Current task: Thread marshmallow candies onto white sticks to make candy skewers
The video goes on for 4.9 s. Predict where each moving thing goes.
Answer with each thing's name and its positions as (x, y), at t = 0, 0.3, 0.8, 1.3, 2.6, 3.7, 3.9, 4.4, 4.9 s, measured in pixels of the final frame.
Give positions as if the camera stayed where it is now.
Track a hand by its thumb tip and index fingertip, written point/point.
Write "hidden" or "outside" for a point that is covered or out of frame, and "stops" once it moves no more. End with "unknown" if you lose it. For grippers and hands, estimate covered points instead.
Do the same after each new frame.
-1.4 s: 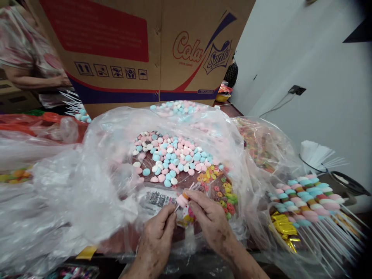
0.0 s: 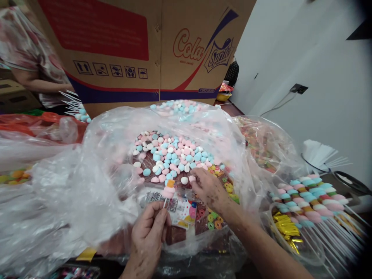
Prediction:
white sticks with threaded candies: (168, 195) (170, 195) (177, 196) (182, 198) (179, 199) (176, 203) (177, 203) (178, 203) (183, 206)
white marshmallow: (184, 181) (183, 180) (191, 173) (194, 177) (185, 186) (184, 189) (184, 189) (185, 189) (191, 193)
left hand: (166, 208)/(167, 209) (167, 209)/(168, 210) (173, 210)/(174, 218) (176, 211)/(178, 218) (173, 212)/(176, 214) (173, 213)/(176, 217) (172, 213)/(174, 217) (174, 213)/(174, 224) (178, 216)/(182, 217)
right hand: (194, 179)/(190, 178) (186, 181)/(182, 183) (190, 174)/(187, 171) (194, 176)/(194, 172) (189, 188)/(179, 181) (213, 180)/(210, 183) (211, 181)/(207, 180) (208, 188)/(205, 190) (204, 185)/(204, 184)

